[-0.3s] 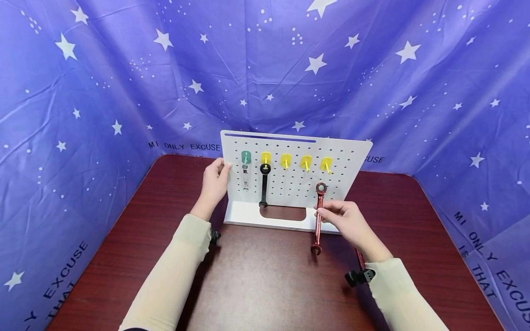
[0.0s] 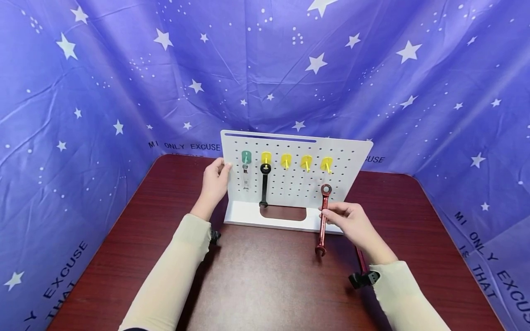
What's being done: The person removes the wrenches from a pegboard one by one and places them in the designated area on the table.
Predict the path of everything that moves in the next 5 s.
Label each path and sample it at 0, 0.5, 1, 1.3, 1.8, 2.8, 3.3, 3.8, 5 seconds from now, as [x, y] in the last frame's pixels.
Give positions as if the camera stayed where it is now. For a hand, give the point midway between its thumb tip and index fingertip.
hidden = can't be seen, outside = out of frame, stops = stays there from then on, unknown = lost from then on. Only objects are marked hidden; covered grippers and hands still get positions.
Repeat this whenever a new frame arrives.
red combination wrench: [323, 221] [332, 223] [341, 226] [347, 227] [356, 230] [370, 240] [376, 243] [382, 247] [389, 253]
right hand: [327, 212] [336, 215] [345, 217] [352, 218] [360, 222] [374, 229] [380, 232] [383, 236] [388, 245]

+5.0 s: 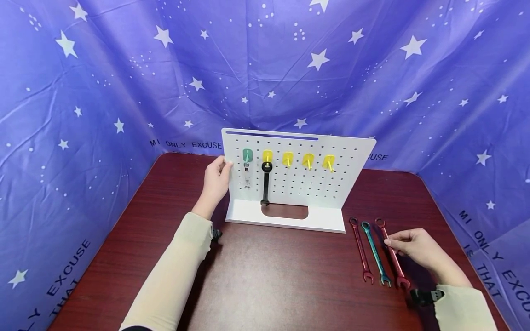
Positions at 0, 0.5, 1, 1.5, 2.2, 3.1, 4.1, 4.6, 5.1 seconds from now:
right hand: [392, 244] [392, 247] [391, 248] [393, 246] [381, 231] [358, 223] [326, 211] [321, 211] [313, 208]

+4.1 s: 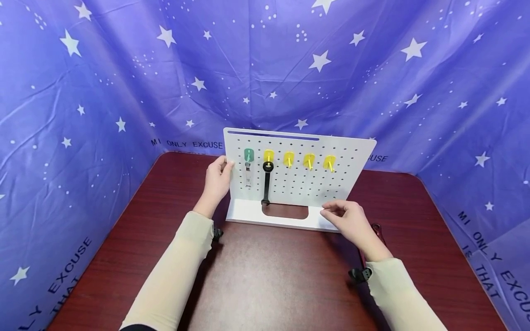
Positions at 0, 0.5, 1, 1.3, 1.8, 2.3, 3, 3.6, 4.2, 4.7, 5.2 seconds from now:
right hand: [326, 211] [321, 210] [313, 208] [306, 209] [298, 205] [292, 201] [284, 195] [277, 189] [272, 184] stops

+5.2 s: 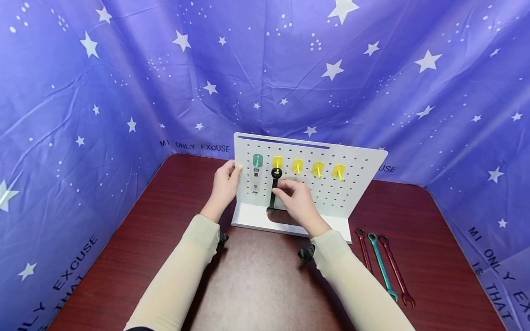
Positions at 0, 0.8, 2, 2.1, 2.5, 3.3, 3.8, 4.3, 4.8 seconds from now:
black combination wrench: [274, 190] [274, 199] [274, 206] [274, 205] [273, 205] [279, 208] [286, 212] [294, 216] [299, 218]
right hand: [277, 190] [278, 195] [278, 199] [278, 199] [277, 199] [283, 203] [290, 207] [299, 210] [304, 213]

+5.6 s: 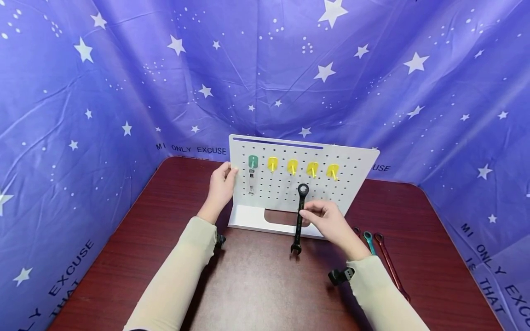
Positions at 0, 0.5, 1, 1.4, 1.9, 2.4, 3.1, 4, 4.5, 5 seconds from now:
black combination wrench: [300, 219] [302, 220] [307, 220] [309, 222] [313, 224] [315, 225] [318, 226] [327, 227] [330, 228] [335, 229]
right hand: [305, 214] [307, 214] [311, 215] [315, 216] [318, 218] [321, 219] [324, 220] [332, 221] [337, 223] [342, 223]

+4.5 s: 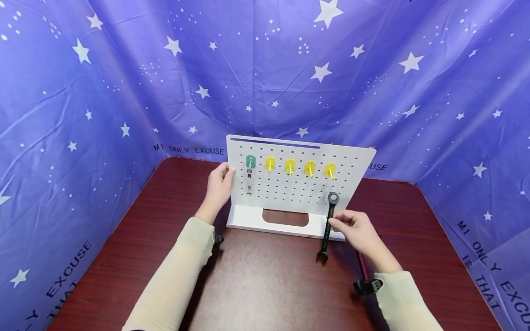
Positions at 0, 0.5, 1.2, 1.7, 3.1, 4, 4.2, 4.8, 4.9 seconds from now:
black combination wrench: [328, 227] [333, 228] [341, 230] [349, 233] [368, 239] [381, 245] [383, 247] [393, 254] [393, 255]
right hand: [334, 222] [339, 222] [348, 223] [356, 225] [376, 231] [387, 235] [390, 236] [399, 242] [399, 244]

